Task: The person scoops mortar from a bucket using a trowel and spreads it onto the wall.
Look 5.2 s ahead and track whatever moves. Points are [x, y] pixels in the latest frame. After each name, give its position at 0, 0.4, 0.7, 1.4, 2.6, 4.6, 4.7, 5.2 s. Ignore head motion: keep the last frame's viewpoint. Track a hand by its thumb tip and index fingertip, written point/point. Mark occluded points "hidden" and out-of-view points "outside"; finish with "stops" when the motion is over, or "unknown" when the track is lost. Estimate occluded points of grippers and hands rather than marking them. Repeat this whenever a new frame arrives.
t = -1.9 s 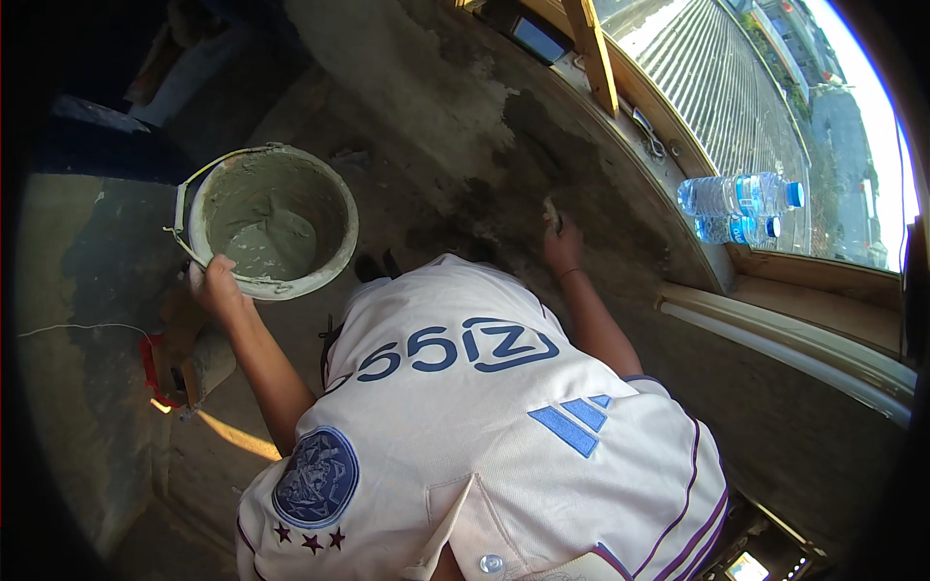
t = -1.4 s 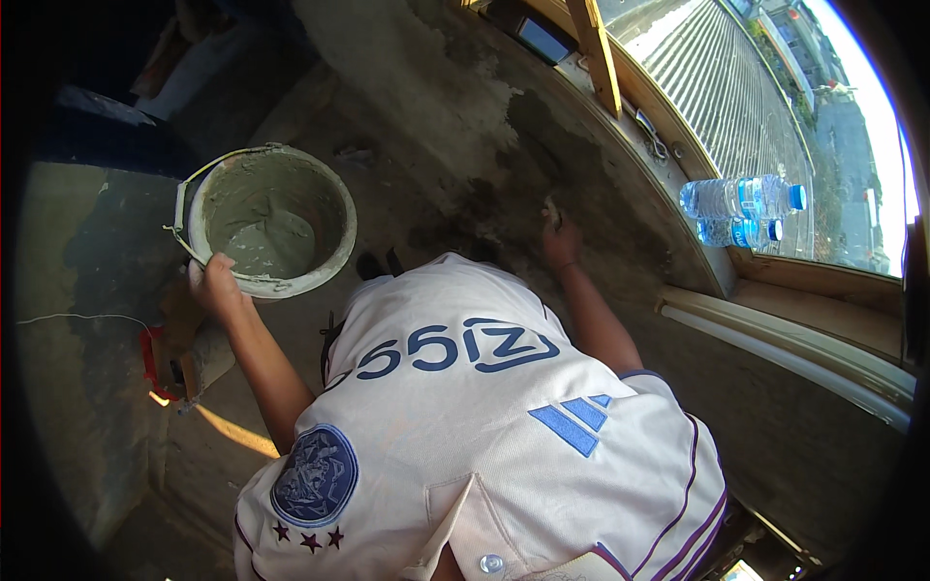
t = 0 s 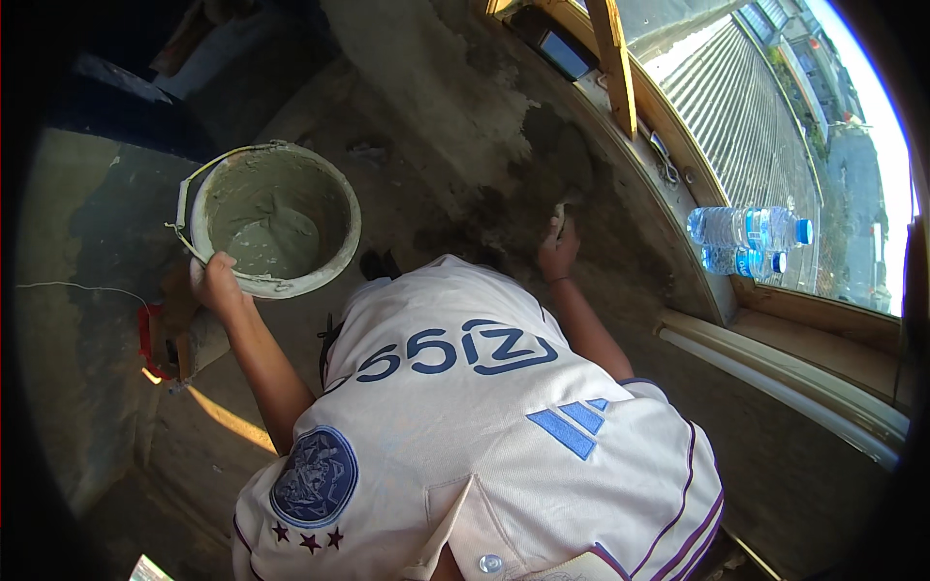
mortar bucket: [275, 219] [274, 221] [275, 222] [273, 223] [285, 193] [347, 234] [356, 255] [358, 256]
wooden-handled trowel: [567, 189] [532, 181] [537, 184] [538, 181] [337, 197] [400, 223] [418, 235] [465, 200]
left hand: [224, 258]/[212, 238] [225, 259]/[214, 240] [226, 261]/[215, 243] [227, 260]/[216, 243] [243, 216]/[241, 218] [332, 262]/[333, 256] [339, 275]/[340, 272] [337, 280]/[340, 274]
right hand: [551, 217]/[556, 214] [531, 205]/[540, 208] [534, 213]/[546, 218] [530, 214]/[542, 222] [381, 217]/[381, 213] [412, 263]/[422, 252] [423, 269]/[434, 258] [459, 237]/[468, 234]

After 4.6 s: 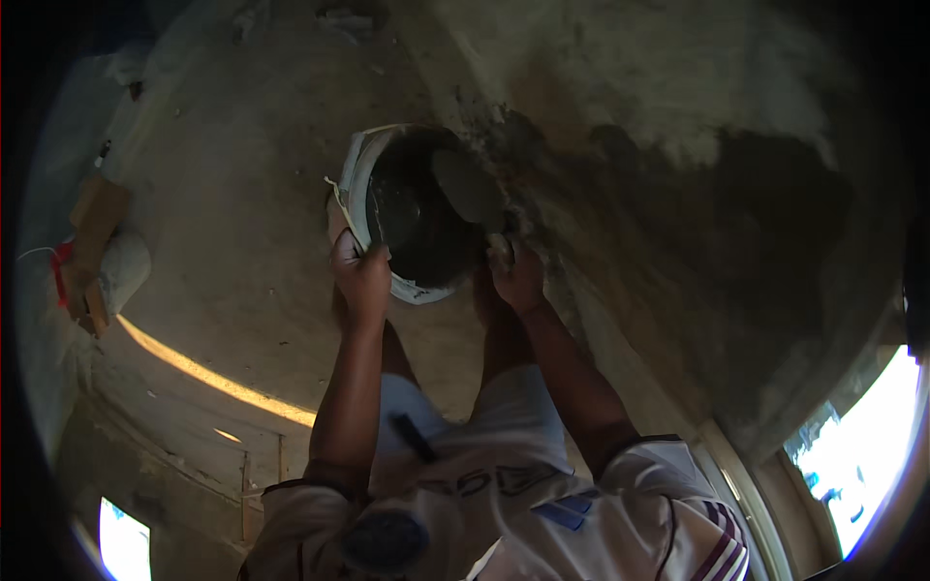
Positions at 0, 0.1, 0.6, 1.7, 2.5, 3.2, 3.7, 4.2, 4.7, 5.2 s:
mortar bucket: [407, 215] [420, 254] [412, 247] [399, 240] [401, 241] [389, 246] [384, 245] stops
wooden-handled trowel: [475, 199] [505, 229] [592, 211] [551, 176] [563, 195] [562, 189] [558, 196] [571, 208] [574, 211] [551, 205]
left hand: [377, 263]/[377, 250] [388, 287]/[389, 278] [377, 286]/[378, 273] [372, 278]/[372, 265] [376, 280]/[376, 268] [364, 284]/[364, 271] [360, 283]/[359, 271] stops
right hand: [492, 269]/[504, 254] [511, 285]/[525, 270] [575, 262]/[581, 256] [538, 214]/[543, 221] [558, 244]/[554, 251] [554, 234]/[552, 246] [551, 244]/[553, 250] [568, 257]/[565, 258] [569, 257]/[560, 263] [547, 246]/[548, 245]

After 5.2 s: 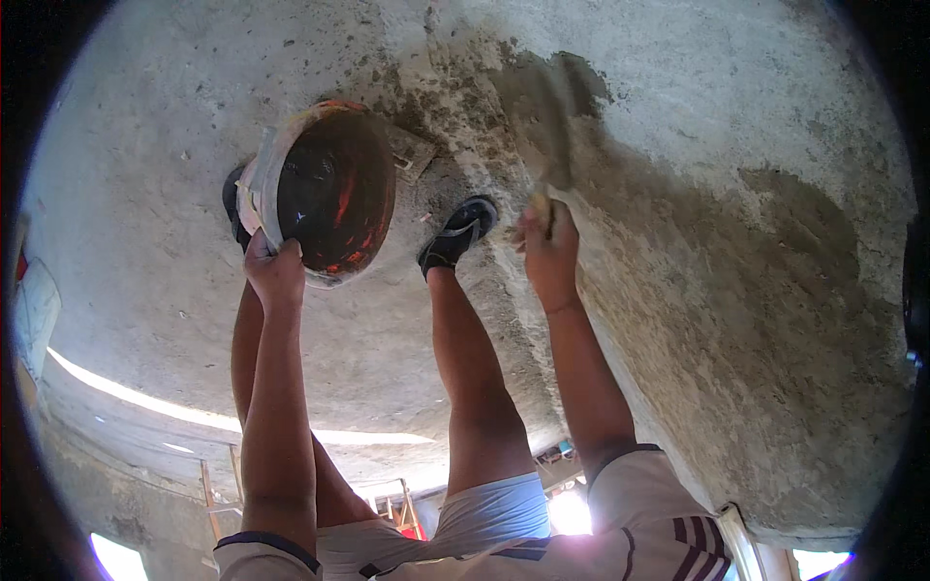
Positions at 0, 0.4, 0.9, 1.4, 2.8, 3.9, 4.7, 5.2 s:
wooden-handled trowel: [554, 154] [545, 125] [552, 121] [537, 111] [562, 126] [589, 140] [562, 124] [628, 160]
left hand: [290, 239]/[290, 220] [292, 236]/[291, 219] [291, 234]/[291, 217] [288, 232]/[289, 220] [282, 223]/[281, 206] stops
right hand: [543, 205]/[542, 204] [523, 179]/[524, 185] [531, 175]/[526, 183] [524, 164]/[515, 179] [539, 184]/[535, 191] [556, 193]/[537, 199] [550, 186]/[536, 195] [566, 209]/[553, 212]

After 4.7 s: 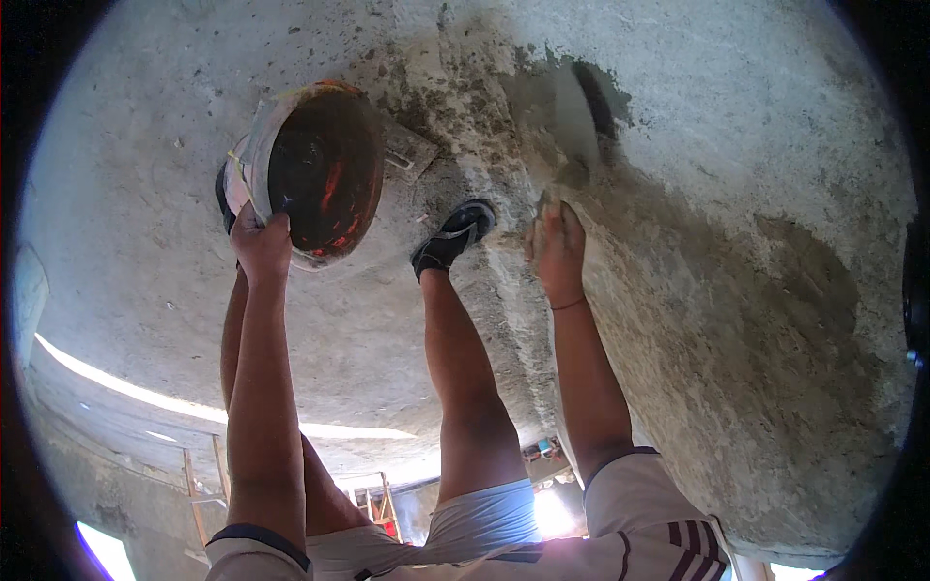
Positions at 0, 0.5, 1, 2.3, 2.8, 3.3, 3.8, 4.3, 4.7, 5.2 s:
wooden-handled trowel: [577, 142] [641, 187] [649, 189] [332, 157] [390, 158] [545, 133] [584, 147] [590, 143] [563, 122] [565, 129]
right hand: [560, 205]/[543, 212] [574, 232]/[560, 232] [576, 241]/[560, 242] [360, 195]/[366, 177] [409, 217]/[419, 194] [516, 190]/[514, 188] [558, 213]/[549, 201] [556, 209]/[547, 198] [540, 184]/[527, 184] [542, 194]/[534, 187]

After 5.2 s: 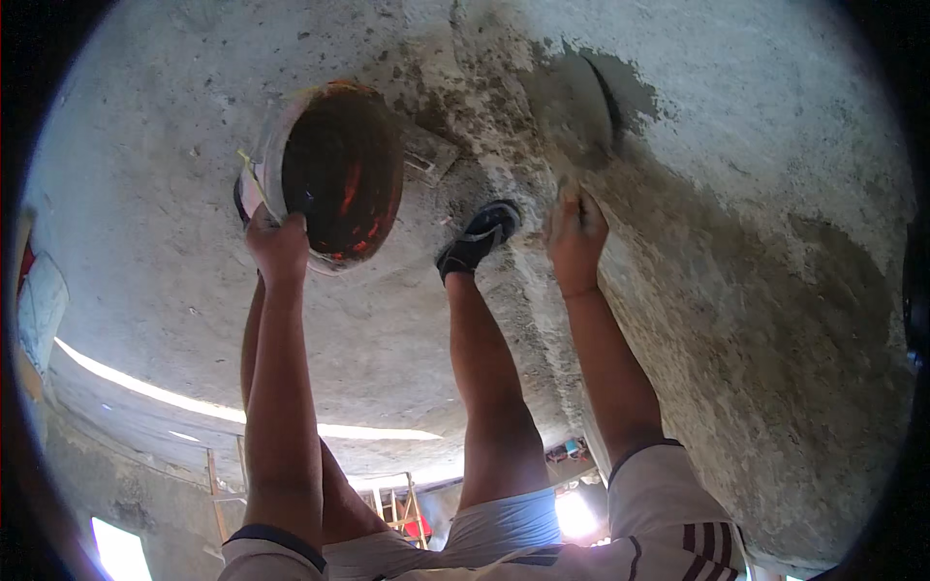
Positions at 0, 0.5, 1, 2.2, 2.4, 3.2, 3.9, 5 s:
wooden-handled trowel: [590, 126] [604, 137] [632, 152] [643, 157] [567, 136] [559, 137] [547, 125] [547, 125]
right hand: [568, 194]/[559, 187] [582, 201]/[570, 190] [587, 215]/[579, 198] [578, 211]/[569, 206] [551, 196]/[551, 195] [552, 193]/[559, 187] [534, 174]/[547, 166] [532, 179]/[539, 171]

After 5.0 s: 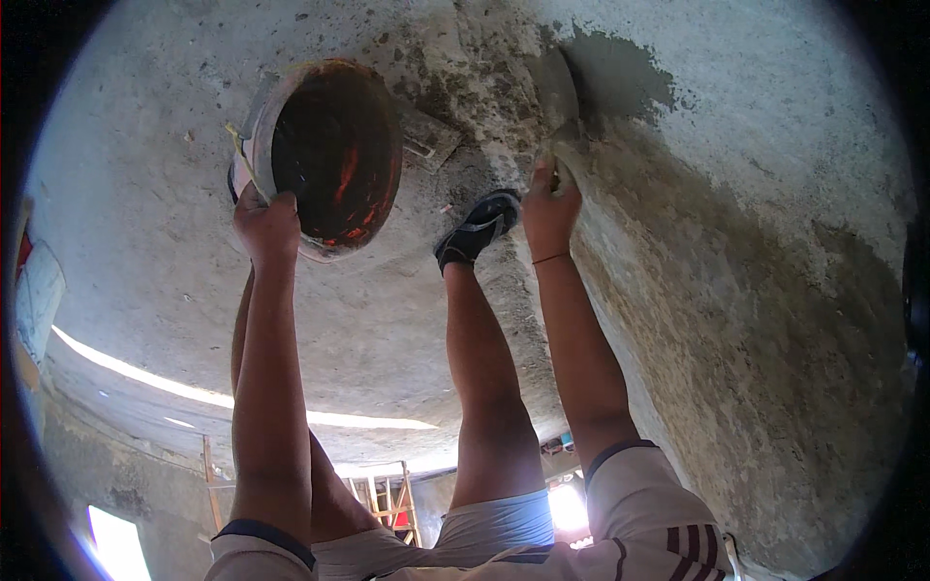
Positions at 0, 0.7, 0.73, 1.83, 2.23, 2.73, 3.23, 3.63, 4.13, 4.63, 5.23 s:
wooden-handled trowel: [555, 112] [611, 129] [588, 126] [348, 146] [345, 139] [343, 131] [387, 176] [541, 175] [622, 172] [597, 173] [625, 180]
right hand: [538, 167]/[546, 160] [544, 203]/[556, 182] [534, 207]/[546, 185] [379, 180]/[382, 177] [369, 173]/[377, 152] [384, 175]/[393, 147] [423, 222]/[433, 198] [522, 237]/[539, 225] [593, 247]/[584, 247] [570, 241]/[577, 233] [588, 248]/[583, 235]

